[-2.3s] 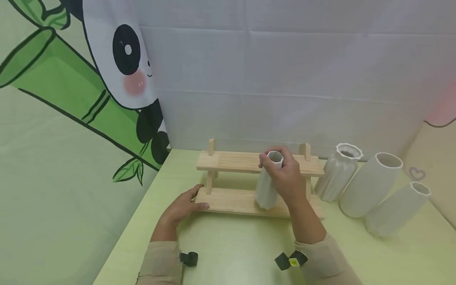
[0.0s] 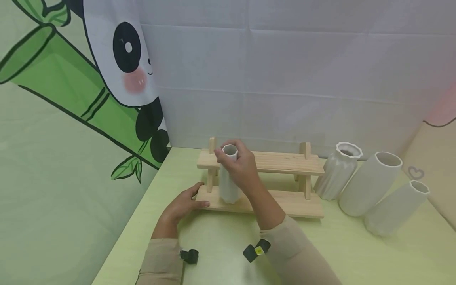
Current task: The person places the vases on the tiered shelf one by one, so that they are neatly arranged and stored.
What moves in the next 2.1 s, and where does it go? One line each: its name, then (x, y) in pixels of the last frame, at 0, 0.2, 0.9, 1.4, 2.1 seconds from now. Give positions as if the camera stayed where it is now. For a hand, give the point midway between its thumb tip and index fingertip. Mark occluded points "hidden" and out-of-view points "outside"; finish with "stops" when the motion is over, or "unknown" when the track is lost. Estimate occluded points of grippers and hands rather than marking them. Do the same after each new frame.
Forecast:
small slim white vase: (229, 176) (226, 175) (218, 177) (216, 175) (216, 174)
right hand: (212, 150) (208, 151) (202, 151) (200, 148) (202, 146)

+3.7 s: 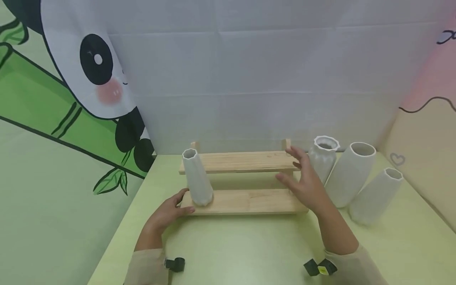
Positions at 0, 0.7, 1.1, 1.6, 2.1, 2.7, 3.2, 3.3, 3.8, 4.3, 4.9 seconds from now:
white ribbed vase with scalloped rim: (321, 161) (321, 161) (321, 161) (321, 161) (321, 161) (321, 161) (318, 165) (318, 166) (319, 167) (318, 171) (315, 177)
right hand: (277, 160) (313, 146) (312, 149) (308, 151) (307, 146) (315, 143) (316, 144) (316, 144) (317, 144) (316, 148) (313, 152)

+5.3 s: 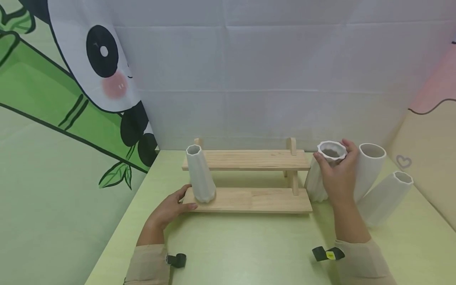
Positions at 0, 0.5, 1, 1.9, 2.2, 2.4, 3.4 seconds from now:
white ribbed vase with scalloped rim: (323, 171) (326, 169) (330, 166) (329, 174) (328, 180) (325, 185) (311, 187)
right hand: (322, 146) (326, 145) (335, 140) (330, 143) (330, 148) (326, 153) (310, 156)

